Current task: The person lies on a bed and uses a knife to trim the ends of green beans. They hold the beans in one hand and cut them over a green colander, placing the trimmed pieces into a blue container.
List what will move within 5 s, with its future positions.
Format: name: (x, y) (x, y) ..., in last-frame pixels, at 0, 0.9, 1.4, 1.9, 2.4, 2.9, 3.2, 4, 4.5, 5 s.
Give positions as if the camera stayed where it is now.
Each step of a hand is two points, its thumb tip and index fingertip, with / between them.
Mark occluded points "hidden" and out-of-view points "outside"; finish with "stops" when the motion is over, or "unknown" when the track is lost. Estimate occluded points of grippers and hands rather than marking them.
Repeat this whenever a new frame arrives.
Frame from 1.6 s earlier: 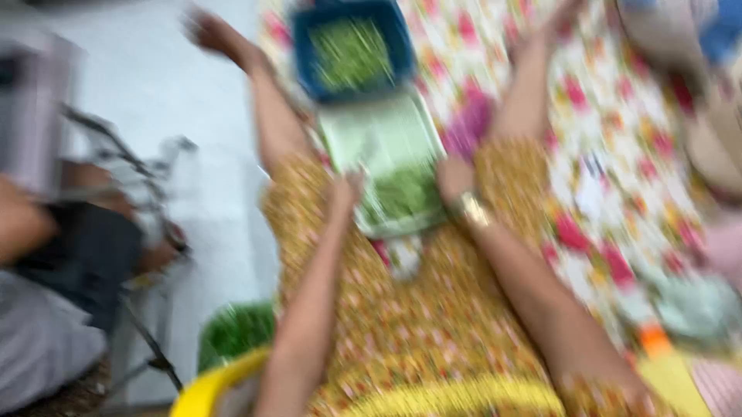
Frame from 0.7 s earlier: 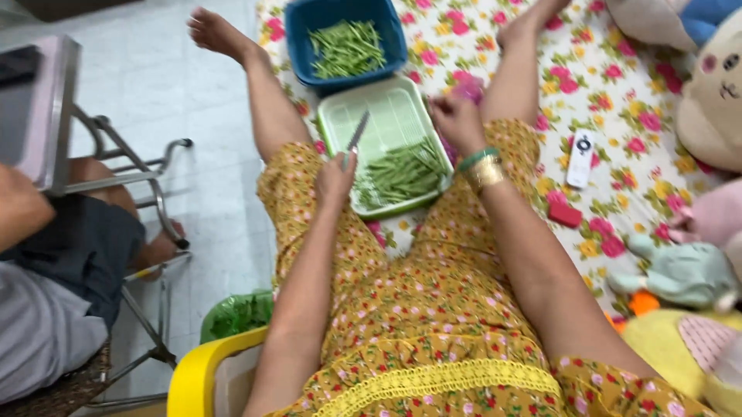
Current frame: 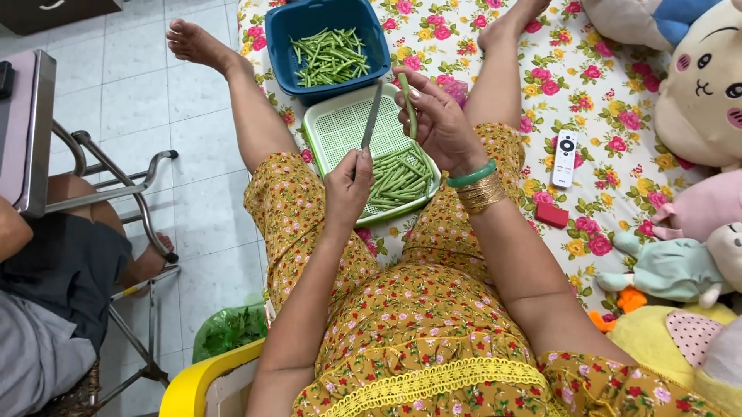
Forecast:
knife with teal handle: (370, 125) (340, 125) (344, 115) (418, 145) (420, 143) (419, 141) (417, 139) (418, 141) (418, 139) (415, 135)
green bean: (409, 104) (371, 148) (368, 139) (432, 77) (441, 78) (436, 80) (434, 83) (434, 87) (434, 87) (430, 93)
left hand: (367, 157)/(370, 176) (358, 146)/(355, 152) (361, 147)/(356, 151) (406, 175)/(398, 176) (409, 172)/(398, 173) (407, 170)/(398, 169) (408, 167)/(394, 172) stops
right hand: (410, 94)/(397, 68) (383, 154)/(375, 136) (373, 150)/(359, 113) (439, 62)/(423, 46) (447, 62)/(437, 37) (442, 64)/(430, 42) (438, 68)/(425, 44) (438, 65)/(422, 45) (439, 62)/(424, 43) (433, 72)/(419, 48)

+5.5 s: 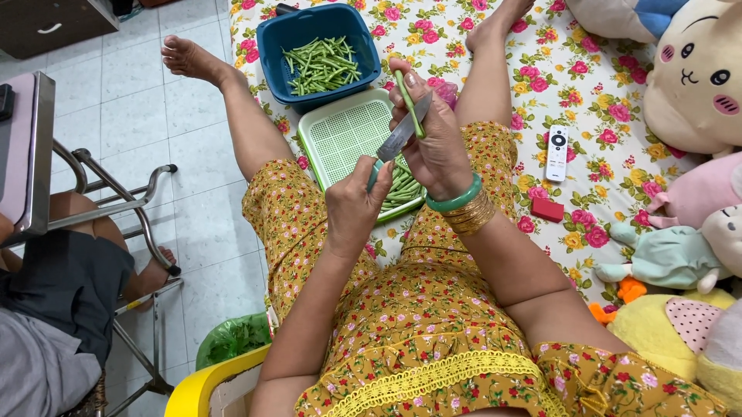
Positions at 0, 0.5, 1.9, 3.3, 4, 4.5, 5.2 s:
knife with teal handle: (398, 138) (395, 136) (372, 125) (331, 143) (325, 143) (328, 143) (333, 147)
green bean: (409, 104) (408, 108) (387, 122) hidden hidden hidden hidden
left hand: (390, 169)/(378, 178) (388, 168)/(375, 177) (369, 153)/(360, 167) (332, 166)/(339, 184) (326, 159)/(331, 175) (325, 161)/(331, 179) (331, 170)/(338, 185)
right hand: (411, 80)/(392, 61) (409, 81)/(386, 66) (388, 95)/(364, 75) (371, 149)/(374, 148) (394, 111)/(392, 104) (406, 159)/(408, 159) (392, 155)/(397, 156)

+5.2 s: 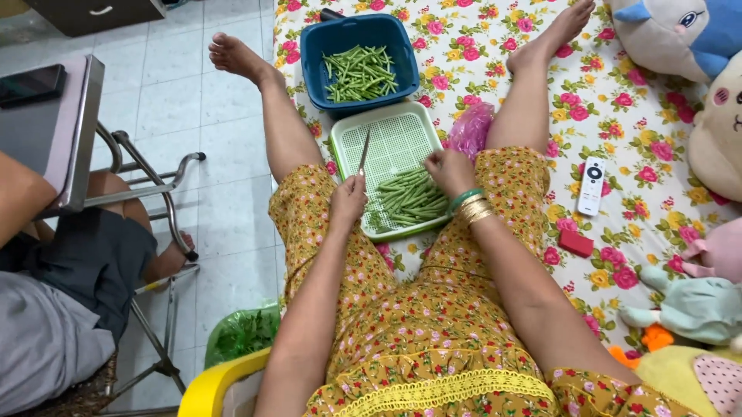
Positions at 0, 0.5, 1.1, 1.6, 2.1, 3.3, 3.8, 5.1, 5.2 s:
knife with teal handle: (364, 154) (383, 143) (364, 133) (370, 134) (388, 145) (439, 164) (425, 153) stops
green bean: hidden (441, 126) (410, 132) (392, 164) (434, 125) (452, 100) (423, 95) (419, 103) (426, 104)
left hand: (359, 176)/(364, 192) (381, 174)/(387, 192) (392, 164)/(391, 160) (384, 167)/(380, 170) (381, 171)/(385, 186) (426, 189)/(413, 190) (412, 181)/(399, 188) (410, 184)/(390, 191) (410, 184)/(391, 193)
right hand: (421, 167)/(425, 168) (442, 106)/(428, 91) (426, 115)/(433, 107) (399, 168)/(391, 160) (430, 109)/(421, 92) (461, 91)/(444, 75) (440, 99)/(424, 103) (433, 107)/(412, 97) (438, 105)/(410, 96)

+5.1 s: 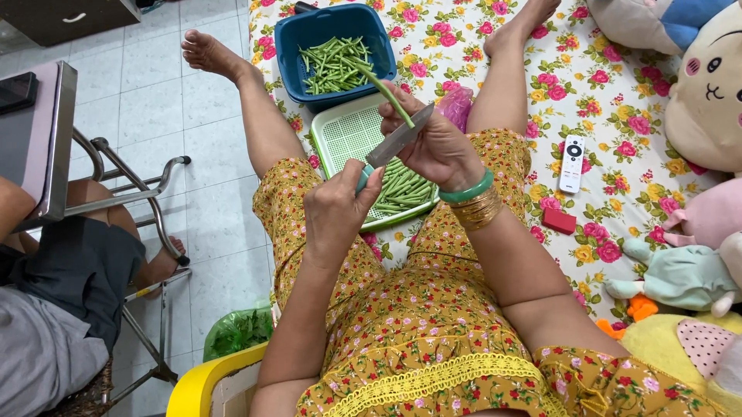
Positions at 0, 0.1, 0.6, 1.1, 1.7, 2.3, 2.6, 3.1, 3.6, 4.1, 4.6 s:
knife with teal handle: (393, 142) (394, 145) (398, 144) (394, 141) (388, 144) (377, 157) (376, 148) (349, 147) (342, 148) (347, 139) (363, 134)
green bean: (386, 91) (393, 92) (395, 95) (392, 96) (386, 107) (359, 171) hidden hidden hidden hidden hidden
green bean: hidden hidden hidden hidden hidden hidden hidden hidden hidden (380, 144) (397, 136)
left hand: (382, 173)/(364, 181) (382, 173)/(365, 183) (386, 172)/(369, 182) (381, 169)/(367, 177) (369, 170)/(363, 183) (360, 183)/(367, 195) (364, 166)/(360, 185) (345, 165)/(343, 184) (335, 166)/(336, 185) (355, 156)/(360, 152) (379, 162)/(378, 159)
right hand: (399, 95)/(379, 86) (404, 93)/(377, 85) (401, 93)/(382, 94) (398, 94)/(382, 97) (394, 99)/(375, 103) (400, 109)/(383, 101) (360, 149)/(338, 152) (391, 190)/(392, 195) (399, 202)/(406, 206) (386, 147)/(385, 139) (408, 130)/(405, 126)

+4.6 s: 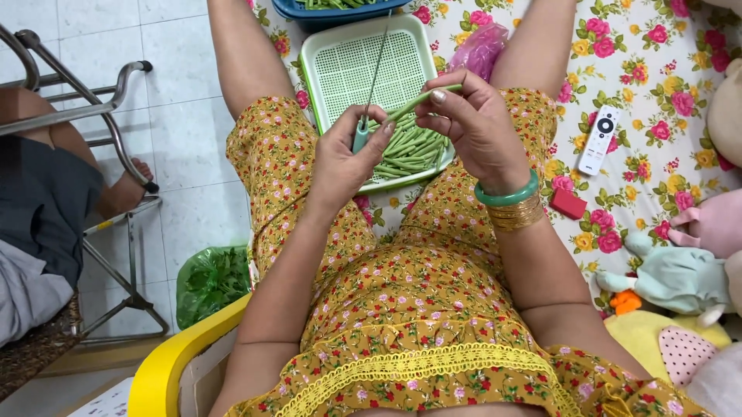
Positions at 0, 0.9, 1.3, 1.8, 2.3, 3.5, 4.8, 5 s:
knife with teal handle: (372, 90) (415, 152) (416, 155) (419, 158) (414, 149) (425, 147) (425, 143) (425, 141)
green bean: (417, 100) (450, 83) (463, 82) (471, 85) (457, 88) (460, 103) (448, 118) (446, 121)
left hand: (390, 131)/(389, 126) (401, 180)/(383, 176) (400, 181)/(384, 175) (403, 182)/(383, 174) (401, 175)/(376, 172) (411, 174)/(378, 178) stops
right hand: (434, 96)/(430, 88) (463, 71)/(468, 29) (473, 68)/(469, 26) (478, 72)/(474, 20) (470, 77)/(468, 26) (473, 90)/(477, 40) (468, 88)/(451, 64) (464, 91)/(449, 66)

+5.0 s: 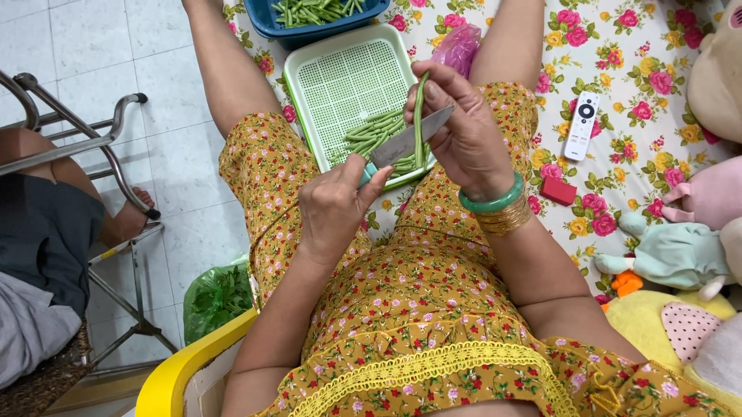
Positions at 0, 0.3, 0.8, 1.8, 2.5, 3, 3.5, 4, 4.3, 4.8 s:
knife with teal handle: (402, 142) (402, 142) (399, 141) (395, 140) (394, 138) (358, 113) (295, 79) (304, 101) (306, 99) (314, 103)
green bean: (417, 120) (415, 122) (411, 132) (403, 141) (400, 150) (366, 116) (365, 123) outside hidden hidden
left hand: (390, 172)/(360, 177) (388, 171)/(359, 175) (386, 169)/(362, 176) (381, 165)/(361, 171) (379, 163)/(358, 171) (349, 141)/(334, 153) (289, 107)/(292, 129) (307, 127)/(313, 148) (308, 125)/(313, 148) (315, 126)/(314, 151)
right hand: (430, 91)/(415, 70) (426, 94)/(410, 71) (419, 101)/(404, 80) (415, 109)/(398, 93) (405, 117)/(386, 103) (374, 142)/(363, 118) (376, 148)/(361, 131) outside (353, 1)/outside (397, 96)/(395, 92)

